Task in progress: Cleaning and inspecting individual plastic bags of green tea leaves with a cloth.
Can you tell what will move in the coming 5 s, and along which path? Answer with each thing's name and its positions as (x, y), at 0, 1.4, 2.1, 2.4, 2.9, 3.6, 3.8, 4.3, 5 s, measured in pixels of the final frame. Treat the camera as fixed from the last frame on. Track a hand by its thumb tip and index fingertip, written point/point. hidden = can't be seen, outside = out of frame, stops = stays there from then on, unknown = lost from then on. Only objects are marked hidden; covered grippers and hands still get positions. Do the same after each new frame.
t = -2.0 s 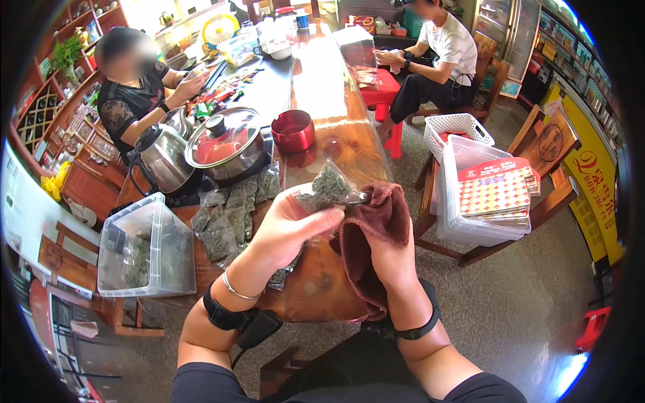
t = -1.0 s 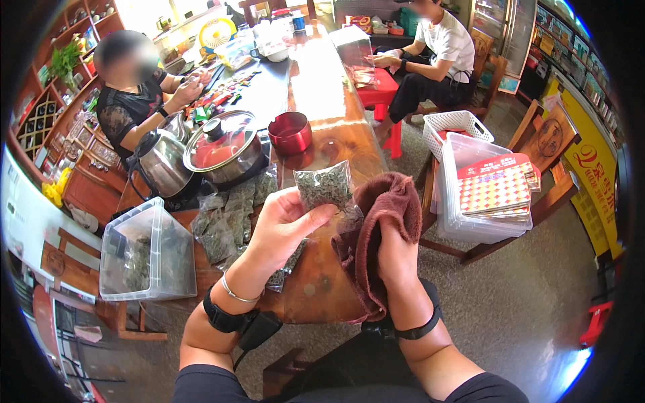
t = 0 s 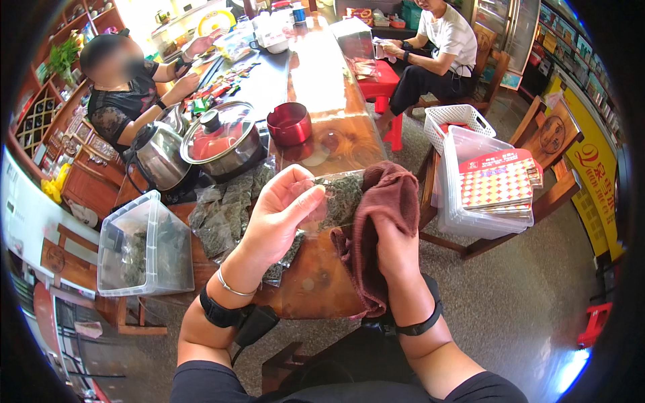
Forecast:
brown cloth: (378, 222) (367, 226) (387, 218) (379, 222) (368, 222) (369, 223) (365, 223) (364, 224) (366, 218)
small clear bag of tea leaves: (338, 199) (324, 226) (338, 193) (306, 176) (100, 210) hidden hidden hidden hidden
small clear bag of tea leaves: hidden hidden hidden (280, 245) (280, 245) (280, 245) (280, 245) (295, 230) (319, 206)
left hand: (318, 189)/(310, 188) (330, 197)/(319, 200) (335, 201)/(332, 184) (311, 183)/(303, 163) (104, 225)/(88, 194) (229, 295)/(228, 256) (277, 264)/(280, 227) (288, 245)/(302, 222) (318, 187)/(321, 159)
right hand: (370, 199)/(379, 177) (350, 213)/(358, 186) (382, 191)/(393, 168) (379, 193)/(400, 168) (359, 195)/(375, 169) (363, 204)/(380, 167) (353, 206)/(365, 180) (346, 214)/(351, 198) (358, 205)/(358, 181)

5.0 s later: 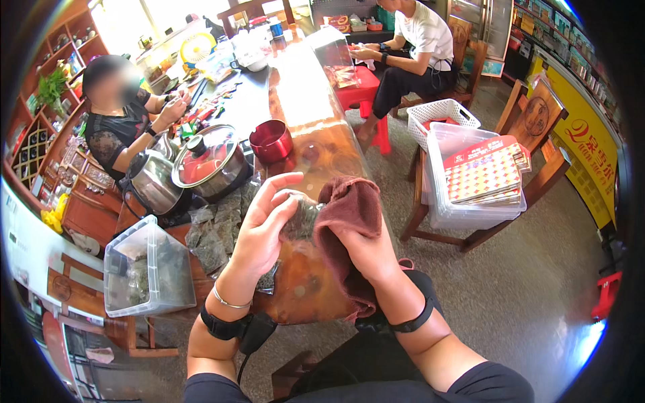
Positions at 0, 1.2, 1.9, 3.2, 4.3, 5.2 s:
small clear bag of tea leaves: (300, 217) (298, 223) (299, 227) (305, 249) (305, 252) (307, 238)
left hand: (297, 199)/(298, 173) (289, 203)/(287, 204) (298, 211)/(294, 209) (306, 224)/(304, 227) (309, 231)/(305, 231) (309, 220)/(310, 222)
right hand: (336, 213)/(335, 190) (334, 224)/(340, 199) (318, 225)/(323, 205) (322, 227)/(328, 205) (318, 228)/(328, 207) (320, 238)/(324, 201)

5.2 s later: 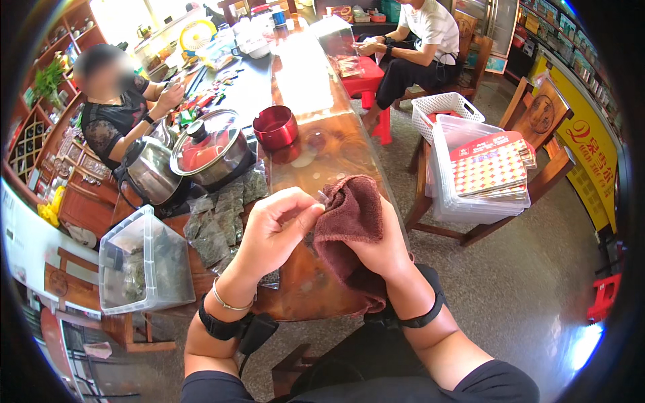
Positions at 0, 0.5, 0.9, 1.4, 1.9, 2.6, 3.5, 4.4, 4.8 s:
brown cloth: (348, 224) (346, 221) (353, 221) (360, 220) (342, 221) (360, 216) (355, 221) (352, 219) (359, 216)
small clear bag of tea leaves: (315, 230) (302, 208) (304, 209) (313, 208) (297, 197) (326, 206) (301, 205) (310, 232) (311, 230)
left hand: (317, 210)/(318, 212) (289, 187)/(300, 188) (286, 184)/(296, 184) (302, 195)/(304, 200) (275, 179)/(282, 181) (309, 208)/(310, 210) (291, 188)/(294, 189) (315, 212)/(315, 208) (312, 210)/(313, 208)
right hand: (328, 229)/(333, 190) (330, 226)/(336, 191) (334, 227)/(340, 192) (343, 210)/(348, 179) (319, 242)/(325, 200) (331, 225)/(345, 173) (331, 215)/(345, 181) (332, 214)/(339, 186) (359, 202)/(349, 191)

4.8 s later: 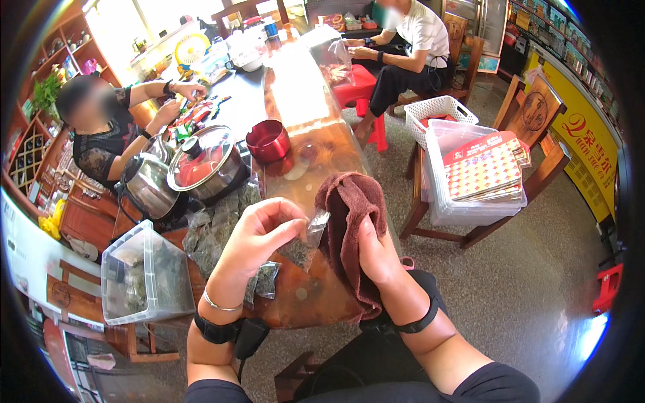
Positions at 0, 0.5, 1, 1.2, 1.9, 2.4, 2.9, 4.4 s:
brown cloth: (349, 227) (343, 231) (335, 231) (353, 228) (357, 233) (352, 234) (343, 235) (363, 227)
small clear bag of tea leaves: (303, 242) (300, 257) (296, 253) (291, 257) (94, 269) hidden hidden hidden
small clear bag of tea leaves: hidden hidden hidden hidden (210, 261) (210, 261) hidden (305, 227)
left hand: (304, 223)/(305, 220) (309, 245)/(312, 240) (310, 248)/(315, 240) (304, 244)/(304, 243) (84, 252)/(88, 251) (101, 261)/(86, 245) (216, 250)/(213, 226) (293, 193)/(299, 205)
right hand: (349, 214)/(339, 203) (323, 227)/(330, 197) (317, 232)/(324, 207) (331, 217)/(342, 189) (342, 201)/(348, 174) (334, 204)/(342, 176) (330, 228)/(330, 189) (359, 200)/(360, 182)

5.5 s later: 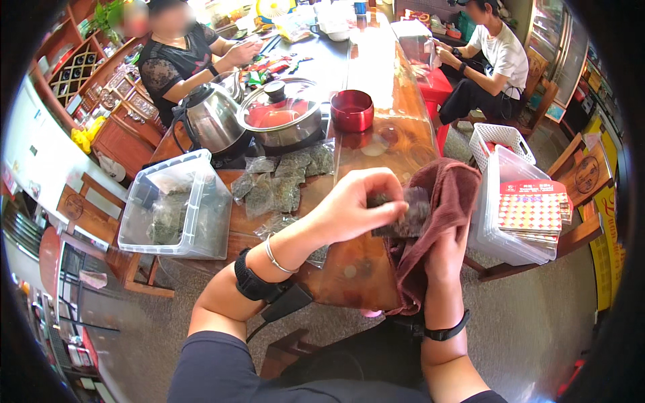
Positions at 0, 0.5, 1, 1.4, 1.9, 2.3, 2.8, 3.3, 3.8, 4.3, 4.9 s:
brown cloth: (435, 214) (427, 225) (424, 225) (426, 222) (426, 221) (427, 226) (427, 226) (427, 224) (409, 230) (402, 229) (401, 230)
small clear bag of tea leaves: (401, 214) (389, 226) (391, 225) (388, 235) (378, 165) (399, 190) (399, 181) (385, 169) (363, 139) (144, 180) hidden
left hand: (401, 207)/(395, 201) (400, 225)/(399, 214) (398, 216)/(399, 208) (397, 220)/(398, 218) (370, 156)/(379, 162) (390, 174)/(396, 186) (387, 168)/(390, 181) (374, 153)/(386, 158) (376, 156)/(373, 132) (168, 189)/(159, 152) (164, 185)/(148, 148)
right hand: (437, 205)/(452, 176) (424, 201)/(433, 181) (407, 207)/(424, 181) (415, 200)/(427, 179) (430, 206)/(455, 172) (415, 207)/(435, 178) (435, 203)/(444, 181) (440, 203)/(443, 180) (407, 202)/(411, 185) (394, 199)/(402, 188) (394, 201)/(402, 188)

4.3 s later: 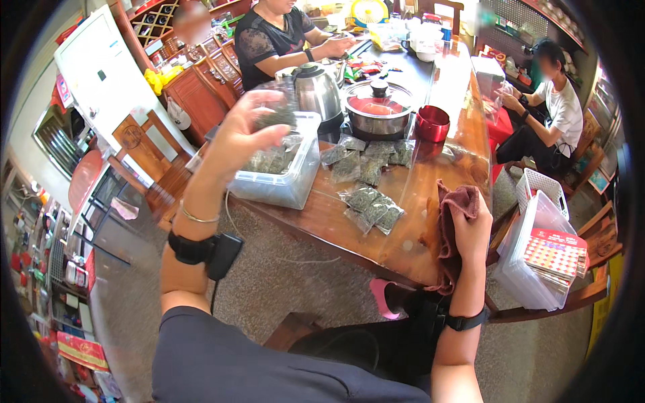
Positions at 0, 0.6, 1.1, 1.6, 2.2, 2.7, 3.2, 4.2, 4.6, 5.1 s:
brown cloth: (453, 224) (452, 225) (453, 224) (453, 222) (482, 215) (467, 215) (479, 217) (457, 223) (462, 225) (463, 223)
small clear bag of tea leaves: (359, 197) (359, 197) hidden hidden (453, 160) (434, 221) (448, 221) (423, 228) (428, 222) (436, 202)
left hand: (289, 129)/(286, 99) (277, 127)/(271, 93) (354, 197)/(373, 183) (343, 194)/(359, 171) (442, 138)/(443, 138) (454, 196)/(451, 196) (459, 201)/(458, 201) (451, 200)/(439, 207) (438, 227)/(431, 214) (445, 184)/(442, 193)
right hand: (454, 198)/(461, 191) (453, 199)/(461, 191) (469, 198)/(461, 191) (468, 199)/(460, 193) (510, 205)/(487, 183) (457, 213)/(471, 190) (491, 216)/(489, 197) (439, 218)/(456, 198) (448, 213)/(457, 202) (449, 208)/(464, 195)

